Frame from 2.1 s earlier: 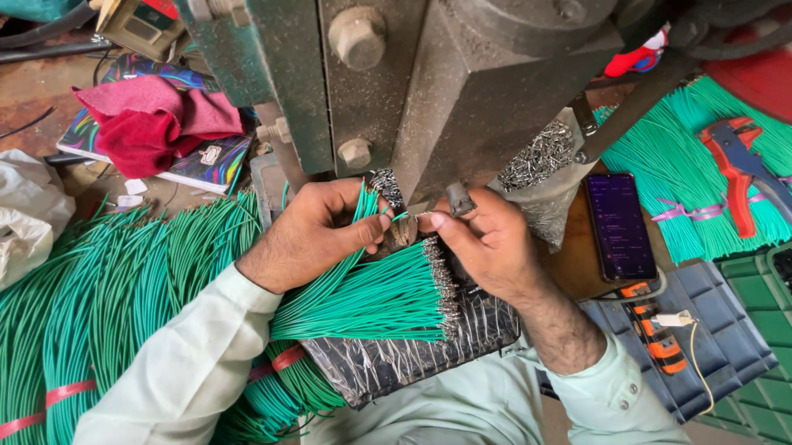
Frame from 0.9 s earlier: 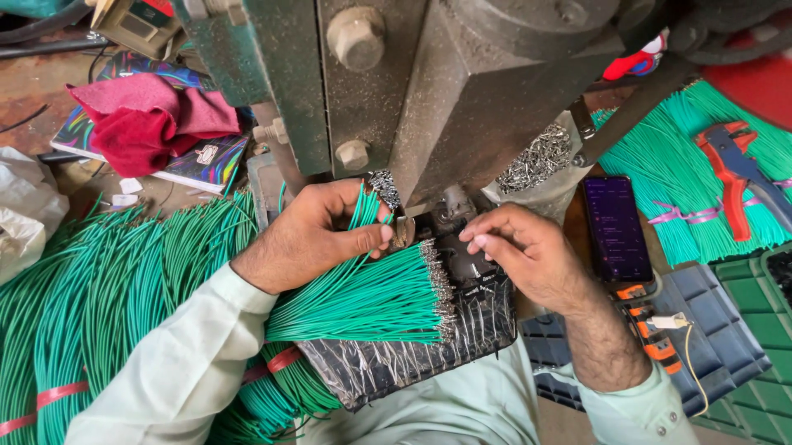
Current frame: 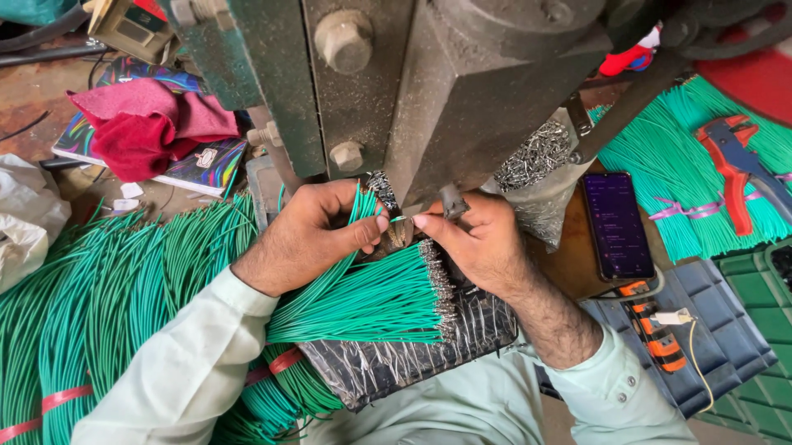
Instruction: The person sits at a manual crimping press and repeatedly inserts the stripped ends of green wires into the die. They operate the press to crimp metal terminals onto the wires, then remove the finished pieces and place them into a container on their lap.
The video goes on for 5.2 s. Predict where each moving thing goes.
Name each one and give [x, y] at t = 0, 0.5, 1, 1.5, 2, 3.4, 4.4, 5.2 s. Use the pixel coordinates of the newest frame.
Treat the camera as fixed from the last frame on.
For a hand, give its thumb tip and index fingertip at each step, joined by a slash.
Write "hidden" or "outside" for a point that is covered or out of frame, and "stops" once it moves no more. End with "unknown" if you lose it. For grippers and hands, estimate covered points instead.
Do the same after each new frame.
right hand: [424, 224]/[426, 221] [469, 256]/[473, 250] [423, 219]/[427, 219] [470, 253]/[463, 242] [455, 222]/[443, 216] [465, 233]/[457, 228] [461, 266]/[458, 251] [424, 218]/[422, 215]

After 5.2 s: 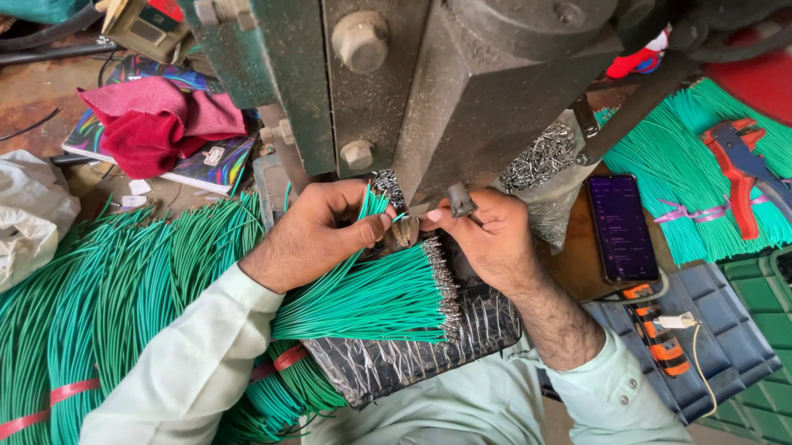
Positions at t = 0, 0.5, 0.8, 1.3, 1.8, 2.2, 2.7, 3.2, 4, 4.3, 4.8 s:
left hand: [386, 225]/[391, 226] [388, 223]/[391, 224] [391, 227]/[389, 223] [389, 224]/[399, 209] [388, 233]/[392, 231] [386, 226]/[389, 229] [388, 226]/[386, 233] [388, 233]/[392, 230] [388, 225]/[386, 235] [387, 227]/[389, 231] [392, 236]/[394, 229]
right hand: [434, 217]/[432, 214] [433, 226]/[432, 218] [524, 161]/[527, 148] [513, 203]/[506, 195] [502, 245]/[497, 230] [482, 225]/[476, 217] [432, 217]/[441, 221] [474, 250]/[466, 237] [430, 218]/[437, 221] [430, 218]/[431, 220] [471, 262]/[466, 252]

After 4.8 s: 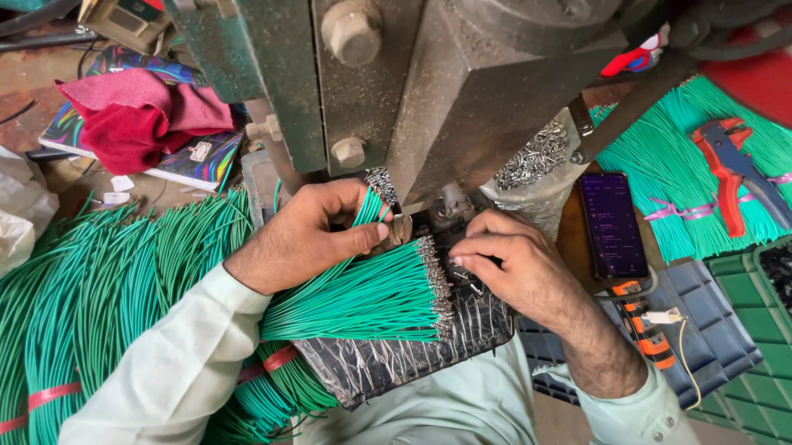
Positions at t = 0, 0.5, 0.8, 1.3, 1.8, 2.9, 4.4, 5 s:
right hand: [461, 261]/[457, 251] [473, 250]/[466, 233] [450, 218]/[440, 212] [426, 218]/[427, 220] [457, 263]/[452, 248] [422, 217]/[426, 220] [422, 214]/[423, 217] [464, 247]/[459, 242]

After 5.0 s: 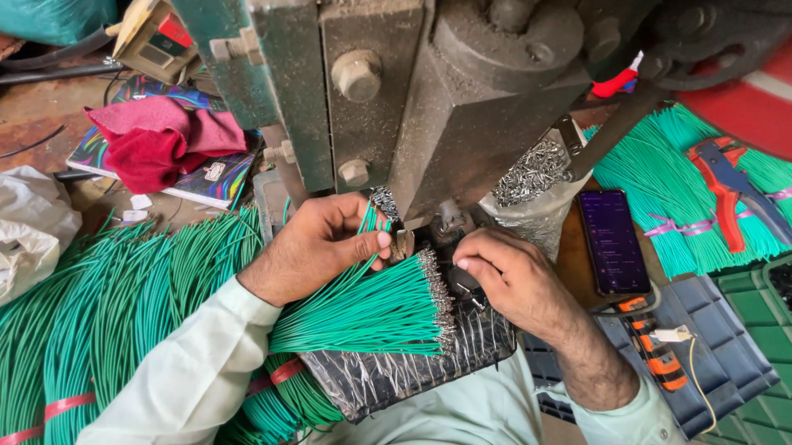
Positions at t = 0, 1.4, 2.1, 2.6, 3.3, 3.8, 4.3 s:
right hand: [466, 263]/[461, 258] [467, 286]/[467, 276] [421, 234]/[428, 237] [470, 291]/[461, 276] [448, 236]/[439, 228] [428, 231]/[429, 234] [513, 180]/[514, 171]

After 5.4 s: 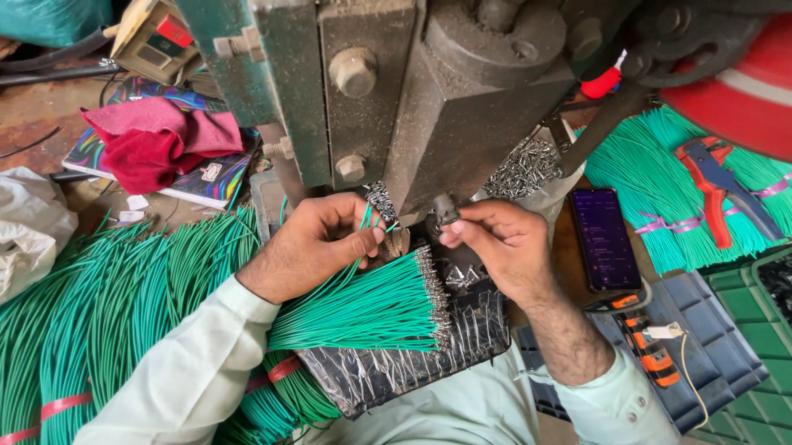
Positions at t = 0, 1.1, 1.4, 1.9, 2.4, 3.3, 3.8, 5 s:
right hand: [460, 226]/[455, 217] [466, 275]/[461, 262] [458, 239]/[453, 227] [418, 231]/[423, 231] [444, 264]/[442, 252] [418, 231]/[420, 229] [418, 231]/[421, 231] [427, 231]/[426, 228]

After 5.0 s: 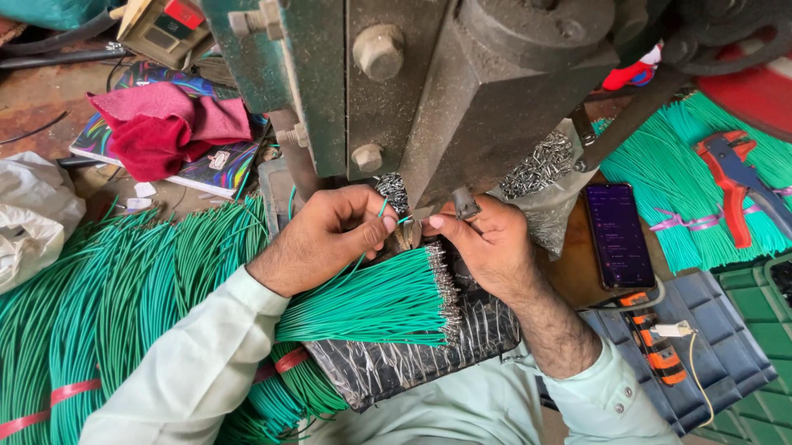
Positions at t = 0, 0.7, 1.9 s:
right hand: [437, 222]/[436, 219] [456, 260]/[449, 250] [427, 226]/[426, 223]

